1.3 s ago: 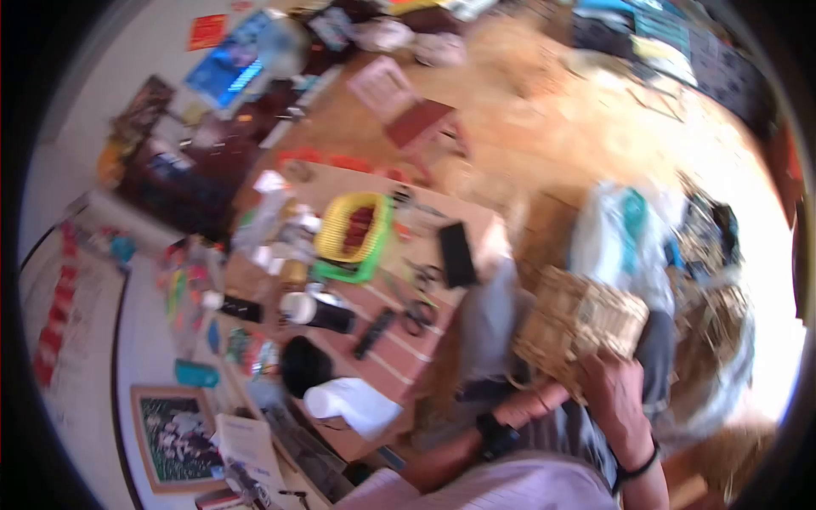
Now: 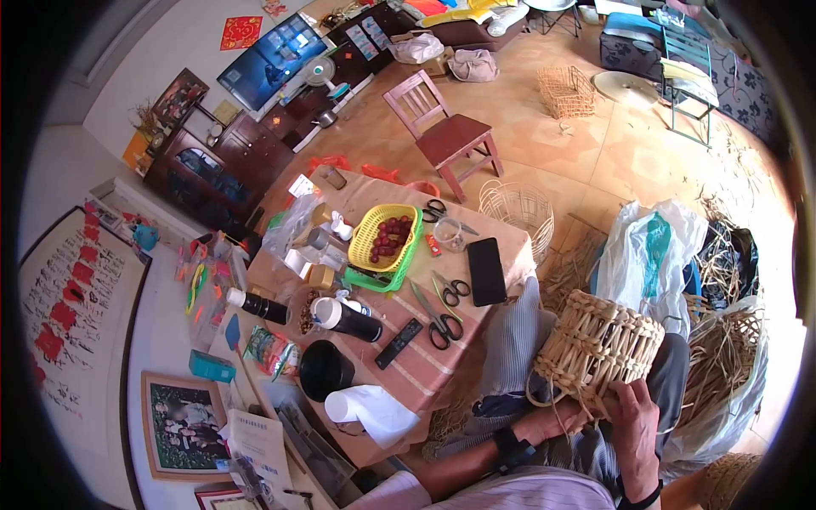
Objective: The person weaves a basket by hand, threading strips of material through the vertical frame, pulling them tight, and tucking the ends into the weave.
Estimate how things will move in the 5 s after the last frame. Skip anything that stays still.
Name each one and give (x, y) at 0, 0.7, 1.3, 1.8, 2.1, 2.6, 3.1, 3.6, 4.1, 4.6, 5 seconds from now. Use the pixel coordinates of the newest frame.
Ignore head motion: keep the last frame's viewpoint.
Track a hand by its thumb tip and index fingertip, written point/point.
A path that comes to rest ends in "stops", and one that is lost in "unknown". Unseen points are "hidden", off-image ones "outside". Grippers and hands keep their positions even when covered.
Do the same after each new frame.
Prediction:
flat straw weaving strip: (599, 405) (618, 413) (632, 421) (655, 417) (648, 407) (664, 418) (665, 420) (672, 424) (665, 424) (633, 402) (671, 416)
left hand: (590, 402)/(603, 396) (599, 391)/(603, 390) (587, 402)/(592, 374) (594, 408)/(596, 381) (599, 401)/(603, 376) (598, 400)/(604, 395) (592, 411)/(601, 391) (587, 391)/(606, 382) (589, 400)/(599, 394) (575, 382)/(584, 370) (577, 382)/(592, 370)
right hand: (610, 402)/(613, 393) (676, 405)/(667, 419) (686, 411)/(691, 410) (609, 416)/(618, 408) (625, 390)/(634, 386) (612, 397)/(618, 391) (615, 393)/(619, 390) (617, 397)/(624, 396) (611, 394)/(617, 393) (642, 389)/(644, 385) (627, 393)/(631, 382)

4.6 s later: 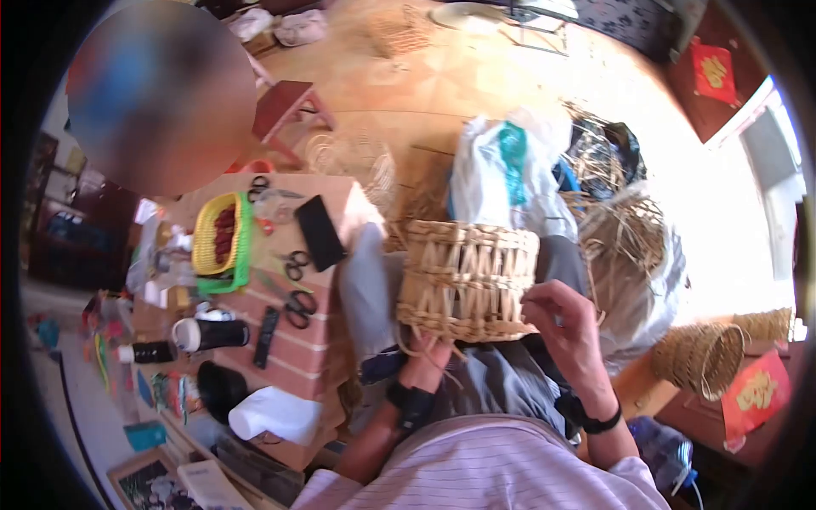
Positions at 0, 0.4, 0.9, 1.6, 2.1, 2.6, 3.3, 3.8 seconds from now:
flat straw weaving strip: (520, 328) (579, 328) (578, 329) (524, 327) (519, 346) (529, 348) (507, 346) (489, 308)
left hand: (458, 315)/(465, 299) (456, 316)/(471, 298) (467, 315)/(476, 294) (480, 317)/(478, 295) (440, 337)/(452, 306) (420, 330)/(438, 301) (425, 316)/(447, 300) (440, 326)/(447, 302)
right hand: (525, 310)/(527, 305) (512, 316)/(512, 304) (510, 328)/(508, 311) (572, 292)/(564, 303) (550, 347)/(550, 331) (565, 357)/(560, 347) (538, 346)/(546, 342) (526, 285)/(524, 295)

